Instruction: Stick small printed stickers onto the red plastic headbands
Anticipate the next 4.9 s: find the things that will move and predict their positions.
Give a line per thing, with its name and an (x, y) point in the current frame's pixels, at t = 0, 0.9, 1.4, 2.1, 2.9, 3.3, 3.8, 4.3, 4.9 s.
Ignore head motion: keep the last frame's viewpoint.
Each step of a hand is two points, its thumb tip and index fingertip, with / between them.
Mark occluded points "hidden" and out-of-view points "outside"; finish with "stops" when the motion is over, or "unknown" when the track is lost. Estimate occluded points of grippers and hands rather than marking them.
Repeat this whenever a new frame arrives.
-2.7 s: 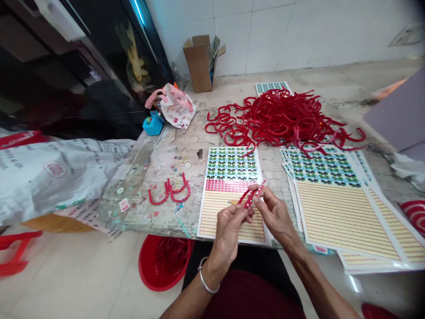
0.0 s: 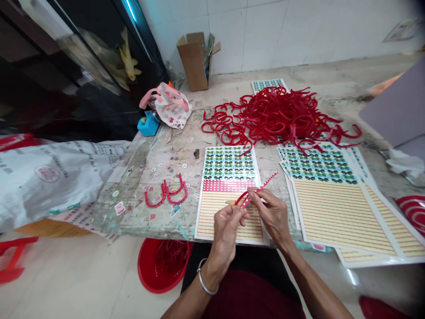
red plastic headband: (244, 195) (246, 191) (247, 192) (251, 201) (248, 200) (250, 204) (252, 207) (248, 211) (247, 207)
red polka-dot sticker strip: (260, 190) (274, 192) (278, 188) (268, 188) (260, 187) (261, 193) (259, 196) (248, 211) (248, 206)
left hand: (245, 209)/(248, 215) (247, 208)/(246, 215) (247, 208)/(248, 214) (251, 210)/(257, 210) (250, 214)/(255, 216) (250, 219)/(255, 222) (250, 213)/(258, 223) (252, 214)/(256, 224) (252, 215)/(257, 211)
right hand: (253, 196)/(247, 194) (260, 199)/(253, 195) (261, 195)/(257, 194) (253, 204)/(248, 203) (251, 203)/(248, 192) (254, 201)/(249, 198) (253, 205)/(246, 199) (252, 207)/(245, 210) (258, 215)/(251, 204)

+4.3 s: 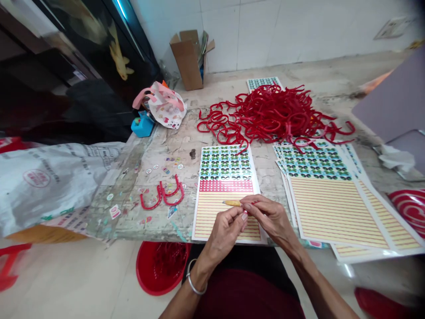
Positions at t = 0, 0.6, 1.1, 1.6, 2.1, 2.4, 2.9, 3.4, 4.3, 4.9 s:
red plastic headband: (244, 212) (243, 207) (247, 206) (248, 203) (250, 204) (249, 207) (246, 214) (234, 208) (159, 180) (159, 180)
red plastic headband: hidden hidden hidden hidden hidden hidden hidden hidden (245, 148) (238, 176)
red polka-dot sticker strip: (245, 211) (245, 205) (249, 207) (250, 199) (251, 204) (250, 207) (246, 217) (233, 210) hidden hidden
left hand: (249, 214)/(253, 224) (249, 215)/(254, 210) (250, 215)/(256, 210) (246, 219)/(253, 219) (251, 224)/(259, 219) (249, 227)/(257, 231) (246, 231)/(255, 228) (233, 228)/(241, 224) (181, 201)/(184, 193) (206, 200)/(210, 188)
right hand: (249, 207)/(241, 210) (255, 215)/(247, 204) (252, 205)/(246, 201) (248, 205)/(250, 185) (246, 220)/(248, 191) (250, 216)/(251, 190) (248, 208)/(248, 192) (250, 197)/(243, 189) (246, 157)/(239, 152) (245, 159)/(245, 168)

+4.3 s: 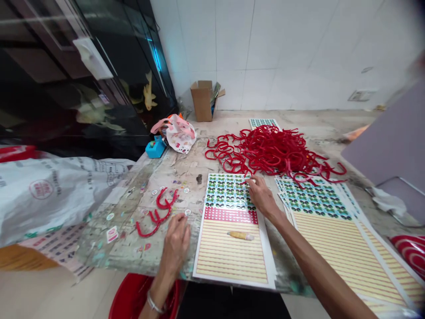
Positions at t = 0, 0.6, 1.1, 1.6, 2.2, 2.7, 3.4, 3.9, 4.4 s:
red plastic headband: (251, 179) (248, 207) (249, 236) (207, 209) (203, 201) (205, 201) (206, 200) (232, 193) (254, 201)
red polka-dot sticker strip: hidden hidden hidden (232, 221) (232, 221) (232, 220) (232, 211) (290, 243) (265, 250)
small yellow craft knife: (240, 235) (240, 235) (240, 235) (234, 237) (216, 215) (214, 215) (244, 196) (286, 209) (267, 223)
left hand: (188, 227)/(192, 219) (215, 229)/(219, 217) (226, 247)/(234, 249) (206, 232)/(208, 230) (203, 217)/(204, 217) (205, 216)/(207, 217) (206, 216)/(208, 216) (228, 216)/(231, 216) (249, 223)/(252, 225)
right hand: (252, 188)/(245, 183) (255, 190)/(253, 199) (242, 211)/(243, 224) (239, 240)/(237, 238) (220, 212)/(216, 215) (214, 214)/(214, 216) (243, 195)/(242, 198) (279, 211)/(282, 210) (260, 227)/(266, 224)

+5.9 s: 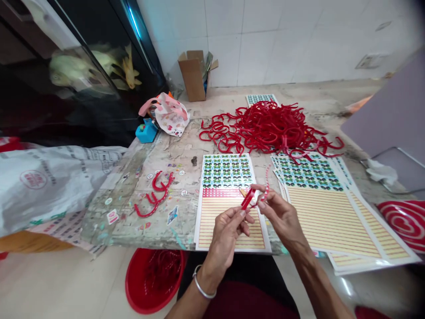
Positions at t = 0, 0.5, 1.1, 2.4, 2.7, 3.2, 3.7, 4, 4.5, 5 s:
red plastic headband: (248, 198) (251, 203) (249, 204) (246, 204) (246, 204) (245, 206) (247, 207) (249, 206) stops
red polka-dot sticker strip: (266, 186) (258, 198) (257, 198) (272, 194) (263, 198) stops
left hand: (245, 211)/(252, 214) (250, 216)/(254, 215) (249, 215)/(253, 217) (247, 213)/(250, 223) (247, 213)/(250, 223) (247, 214)/(250, 222) (247, 217)/(251, 225) (250, 218)/(253, 226) (257, 216)/(257, 226) (256, 220)/(258, 227)
right hand: (260, 204)/(261, 206) (256, 206)/(257, 208) (252, 206)/(255, 208) (254, 207)/(248, 204) (253, 207)/(248, 206) (254, 206)/(251, 203) (256, 202)/(254, 201) (259, 203)/(257, 201) (252, 214)/(250, 212) (257, 205)/(255, 203)

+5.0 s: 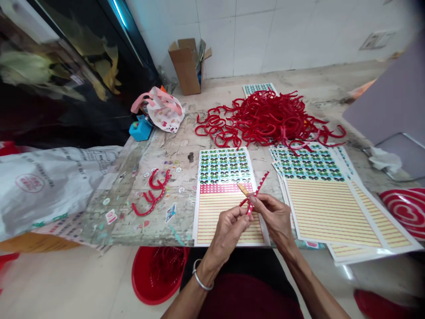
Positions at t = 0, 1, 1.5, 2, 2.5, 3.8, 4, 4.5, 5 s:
red plastic headband: (247, 204) (251, 208) (253, 208) (252, 212) (249, 204) (253, 205) (253, 207) (255, 211) (255, 212)
red polka-dot sticker strip: (258, 191) (264, 200) (258, 208) (261, 201) (253, 196) (255, 203) (255, 204) (256, 211) (257, 215)
left hand: (252, 216)/(254, 223) (253, 222)/(257, 227) (252, 222)/(258, 226) (253, 224)/(257, 228) (249, 221)/(253, 228) (252, 224)/(259, 224) (250, 226)/(254, 230) (250, 228)/(254, 231) (253, 233)/(256, 238)
right hand: (253, 200)/(251, 198) (260, 204)/(260, 207) (263, 208)/(261, 210) (256, 208)/(255, 207) (250, 211)/(260, 188) (252, 212)/(249, 198) (251, 212)/(250, 201) (255, 208)/(254, 211) (262, 200)/(256, 215)

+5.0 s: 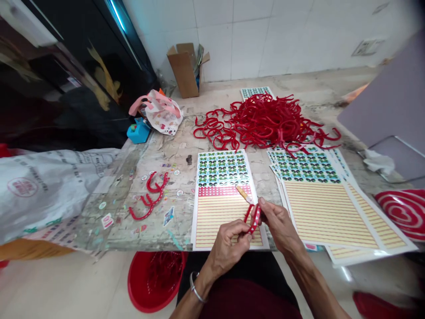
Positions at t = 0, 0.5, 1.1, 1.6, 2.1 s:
red plastic headband: (254, 215) (177, 199) (170, 200) stops
small yellow craft knife: (243, 193) (238, 190) (234, 189) (238, 145) (249, 143)
left hand: (252, 237)/(255, 242) (181, 207)/(185, 201) (217, 210)/(222, 201) (220, 211)/(227, 204) (220, 206)/(227, 204)
right hand: (261, 203)/(255, 218) (238, 195)/(236, 190) (239, 188)/(238, 190) (236, 142)/(238, 144) (246, 140)/(245, 146)

